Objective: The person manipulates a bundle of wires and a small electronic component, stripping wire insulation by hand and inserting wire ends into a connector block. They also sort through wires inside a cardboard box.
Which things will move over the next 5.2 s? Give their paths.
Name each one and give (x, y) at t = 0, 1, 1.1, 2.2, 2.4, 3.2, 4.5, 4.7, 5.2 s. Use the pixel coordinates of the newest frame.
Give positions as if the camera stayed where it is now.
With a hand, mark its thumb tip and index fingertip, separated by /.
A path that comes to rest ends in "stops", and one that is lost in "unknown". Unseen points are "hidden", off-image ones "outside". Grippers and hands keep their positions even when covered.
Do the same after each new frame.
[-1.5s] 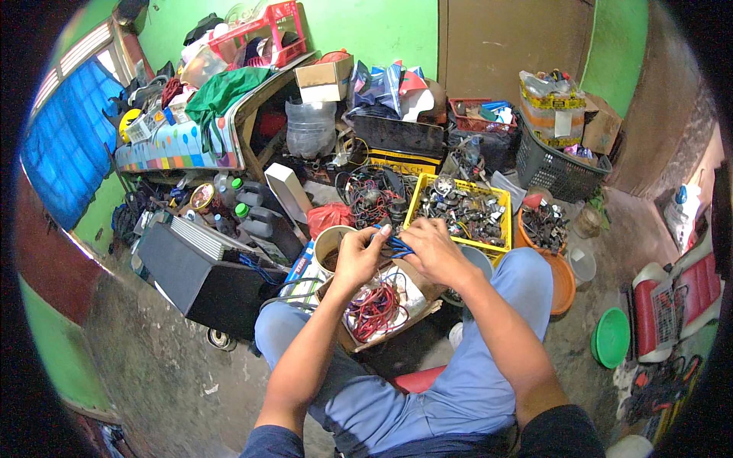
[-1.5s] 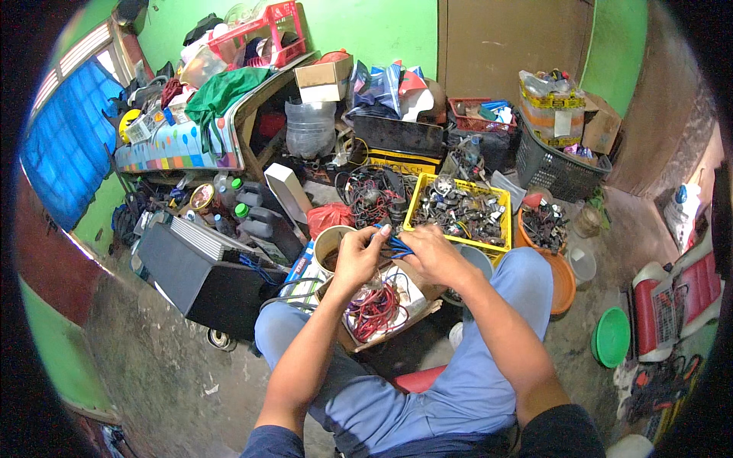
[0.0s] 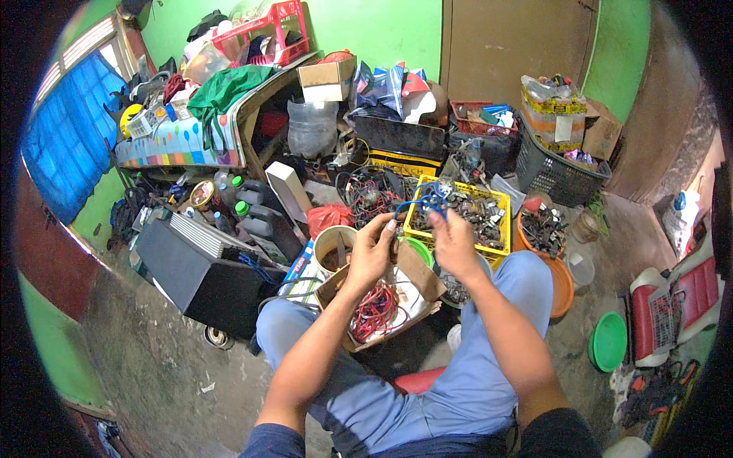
blue wire bundle: (428, 206) (412, 237) (411, 236) (440, 201) (424, 215) (388, 258) (390, 320) stops
left hand: (394, 220)/(402, 221) (397, 229)/(395, 230) (397, 229)/(397, 230) (406, 256)/(403, 249) (395, 247)/(392, 241) (369, 239)/(361, 240) (370, 330)/(371, 310) (377, 337)/(379, 328) (367, 346)/(377, 326)
right hand: (432, 212)/(432, 218) (401, 245)/(399, 244) (402, 242)/(398, 242) (429, 205)/(431, 223) (405, 222)/(410, 234) (385, 272)/(385, 268) (392, 317)/(390, 304) (389, 336)/(398, 329) (388, 337)/(401, 337)

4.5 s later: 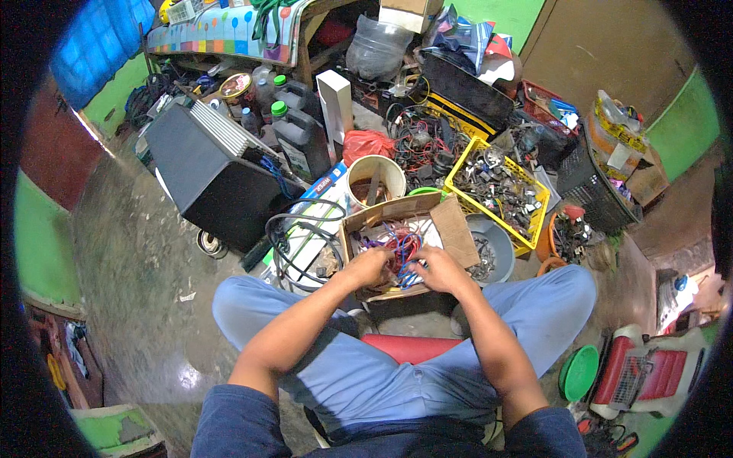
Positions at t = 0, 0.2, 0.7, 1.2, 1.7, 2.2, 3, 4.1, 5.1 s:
left hand: (385, 277)/(392, 256) (388, 287)/(392, 277) (374, 293)/(389, 274) (374, 291)/(388, 271) (383, 281)/(401, 265) (437, 183)/(452, 153) (419, 172)/(420, 146) (415, 185)/(415, 161) (417, 122)/(418, 120)
right hand: (414, 271)/(415, 257) (405, 291)/(412, 286) (402, 292)/(411, 295) (404, 288)/(406, 288) (417, 266)/(412, 256) (508, 226)/(504, 212) (459, 202)/(456, 195) (431, 162)/(428, 158) (462, 119)/(461, 114)

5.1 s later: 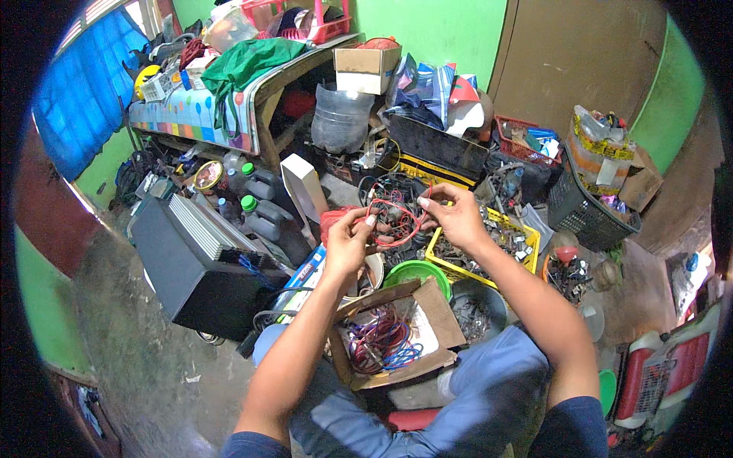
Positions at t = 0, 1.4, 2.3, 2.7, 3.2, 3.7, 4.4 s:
coiled red wire: (393, 224) (410, 286) (390, 335) stops
long thin red wire: hidden hidden hidden (387, 223) (387, 223) (387, 222) (410, 194)
left hand: (373, 218)/(376, 212) (404, 291)/(406, 282) (401, 317)/(386, 310) (384, 266)/(375, 260) (371, 254)/(359, 236) (374, 257)/(364, 236) (396, 227)/(383, 202)
right hand: (422, 203)/(422, 196) (424, 290)/(425, 281) (419, 299)/(421, 294) (418, 262)/(421, 258) (392, 240)/(387, 228) (393, 225)/(387, 216) (431, 153)/(431, 153)

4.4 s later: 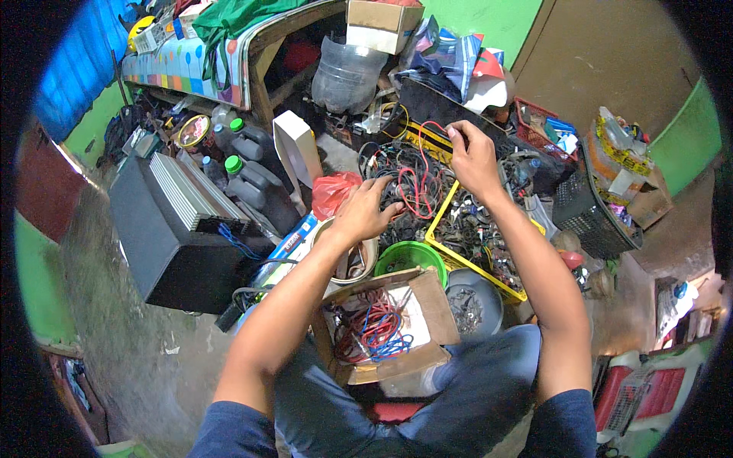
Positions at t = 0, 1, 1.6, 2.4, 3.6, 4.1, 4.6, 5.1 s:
long thin red wire: (421, 174) (561, 249) (459, 203) (470, 262) (462, 295) (445, 277) (455, 308) (463, 302)
left hand: (399, 208)/(387, 177) (423, 247)/(423, 241) (316, 172)/(323, 177) (441, 271)/(444, 231) (420, 259)/(422, 274) (389, 246)/(402, 251) (434, 283)/(434, 272) (443, 290)/(442, 288)
right hand: (453, 129)/(452, 129) (655, 252)/(629, 253) (589, 214)/(572, 212) (483, 277)/(478, 253) (541, 266)/(547, 255) (544, 250)/(550, 239) (475, 315)/(484, 288) (484, 298)/(487, 291)

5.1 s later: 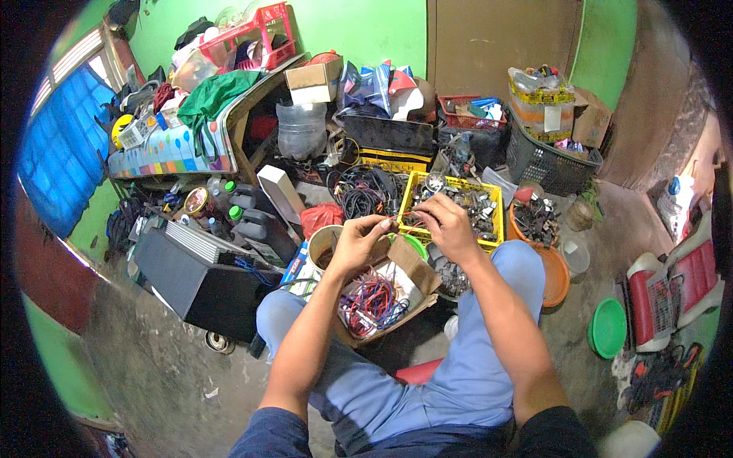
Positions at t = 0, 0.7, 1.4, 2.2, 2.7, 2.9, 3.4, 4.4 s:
long thin red wire: (403, 222) (400, 223) (387, 229) (398, 232) (413, 219) (416, 217) (393, 226) (392, 227)
left hand: (390, 223)/(393, 227) (388, 218)/(391, 217) (382, 217)/(384, 221) (393, 222)/(395, 220) (406, 231)/(405, 232) (405, 229)/(403, 231) (385, 219)/(385, 214) (389, 223)/(386, 226)
right hand: (419, 216)/(418, 210) (418, 222)/(415, 216) (395, 241)/(394, 240) (402, 232)/(399, 235) (414, 210)/(409, 213) (419, 204)/(413, 207) (410, 231)/(404, 225) (403, 235)/(399, 226)

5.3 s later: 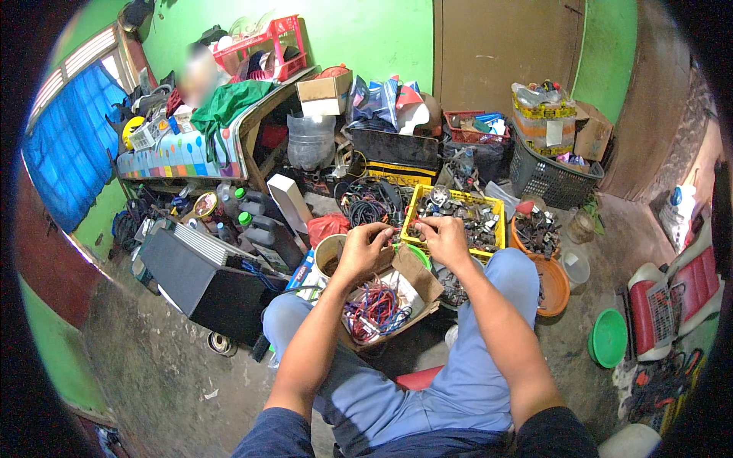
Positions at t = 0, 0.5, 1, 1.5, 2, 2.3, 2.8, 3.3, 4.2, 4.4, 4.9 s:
long thin red wire: (407, 230) (396, 231) (399, 237) (397, 239) (414, 218) (414, 222) (422, 224) (402, 231) (399, 239) (397, 239) (408, 243)
left hand: (391, 231)/(390, 226) (384, 221)/(392, 224) (396, 227)/(398, 227) (392, 231)/(390, 227) (402, 235)/(401, 224) (408, 242)/(405, 232) (408, 243)/(405, 240) (399, 248)/(393, 238) (394, 240)/(391, 234) (395, 241)/(393, 228) (401, 250)/(405, 234)
right hand: (416, 227)/(416, 225) (399, 243)/(400, 238) (397, 249)/(399, 248) (396, 246)/(400, 245) (411, 223)/(411, 223) (413, 220)/(408, 221) (419, 215)/(413, 218) (409, 232)/(408, 226) (403, 250)/(402, 240) (404, 245)/(405, 240) (411, 250)/(411, 252)

